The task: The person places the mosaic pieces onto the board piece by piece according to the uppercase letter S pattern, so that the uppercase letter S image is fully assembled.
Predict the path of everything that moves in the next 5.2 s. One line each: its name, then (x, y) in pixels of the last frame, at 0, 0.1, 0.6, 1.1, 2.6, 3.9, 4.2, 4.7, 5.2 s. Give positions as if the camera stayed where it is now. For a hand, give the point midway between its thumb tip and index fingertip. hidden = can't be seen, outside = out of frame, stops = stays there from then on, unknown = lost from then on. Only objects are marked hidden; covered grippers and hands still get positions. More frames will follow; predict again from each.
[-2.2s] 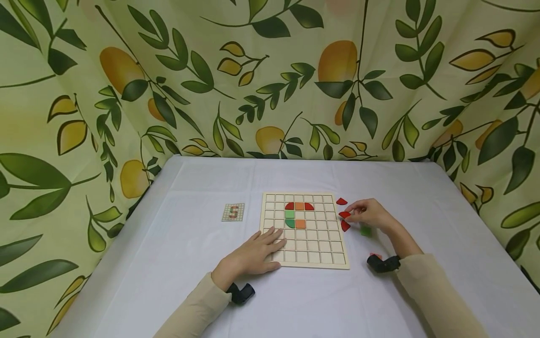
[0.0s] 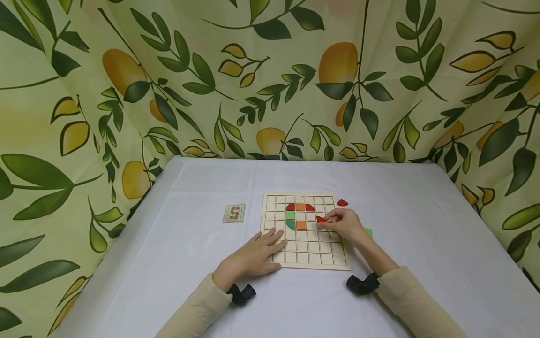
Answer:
red quarter-circle mosaic piece: (321, 220) (320, 220) (316, 221) (312, 223) stops
right hand: (325, 225) (324, 225) (320, 227) (316, 229) (315, 228) (331, 230) (334, 230) (345, 229) (356, 235)

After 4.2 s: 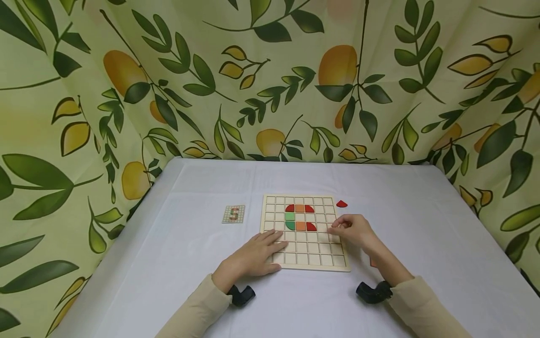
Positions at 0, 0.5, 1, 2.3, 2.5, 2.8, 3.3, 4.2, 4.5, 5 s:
light green square mosaic piece: (366, 233) (366, 233) (366, 233) (366, 233) (366, 233) (366, 233) (365, 233) (359, 233) (354, 233) (348, 231)
right hand: (334, 232) (345, 230) (355, 236) (374, 237) (374, 237) (374, 238) (373, 238) (367, 237) (361, 238) (355, 236)

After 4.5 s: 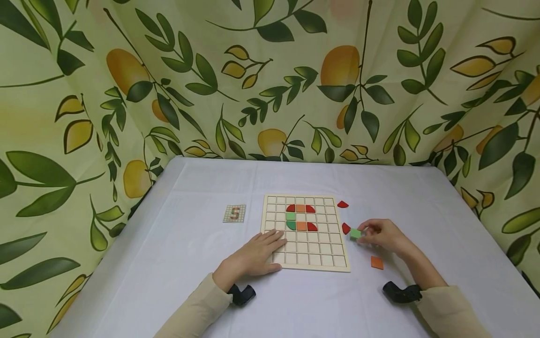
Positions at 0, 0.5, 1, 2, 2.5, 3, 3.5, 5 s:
light green square mosaic piece: (355, 234) (349, 232) (342, 230) (327, 231) (322, 234) (318, 236) (315, 237) (313, 236)
right hand: (362, 238) (355, 237) (348, 234) (334, 235) (328, 239) (323, 240) stops

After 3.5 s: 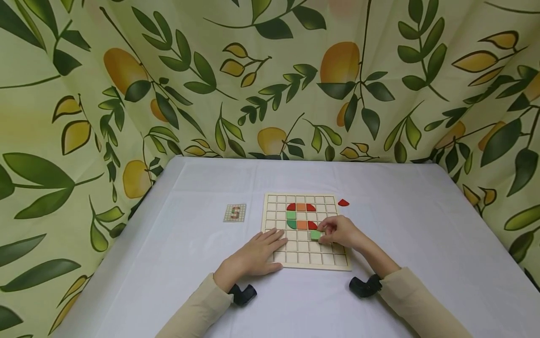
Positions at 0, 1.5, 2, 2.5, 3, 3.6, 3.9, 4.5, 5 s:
right hand: (322, 239) (323, 238) (333, 236) (343, 233) (353, 231) (352, 210) (352, 205) stops

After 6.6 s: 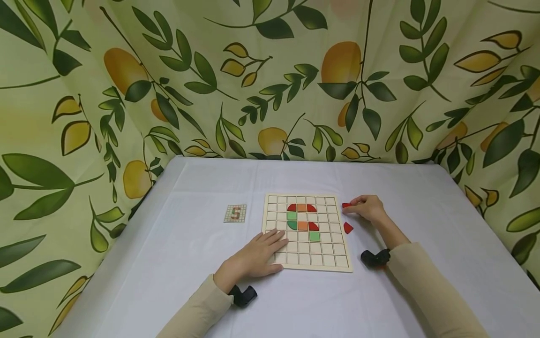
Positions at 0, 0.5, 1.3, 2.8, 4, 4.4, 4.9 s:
red quarter-circle mosaic piece: (346, 205) (342, 208) (339, 213) (328, 228) (319, 243) stops
right hand: (352, 209) (347, 211) (343, 217) (332, 233) (322, 250) stops

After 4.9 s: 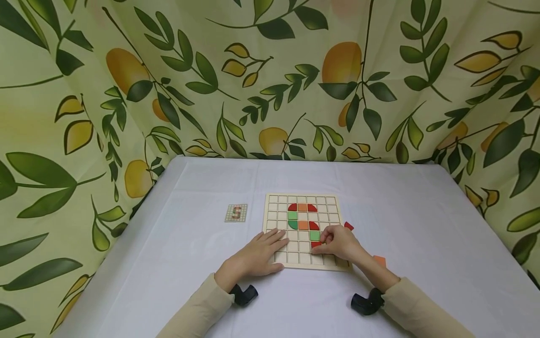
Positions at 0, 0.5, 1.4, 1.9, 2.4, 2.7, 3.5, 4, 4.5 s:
right hand: (320, 251) (320, 250) (320, 249) (330, 251) (347, 250) (357, 254) (382, 261) (387, 266) (387, 267)

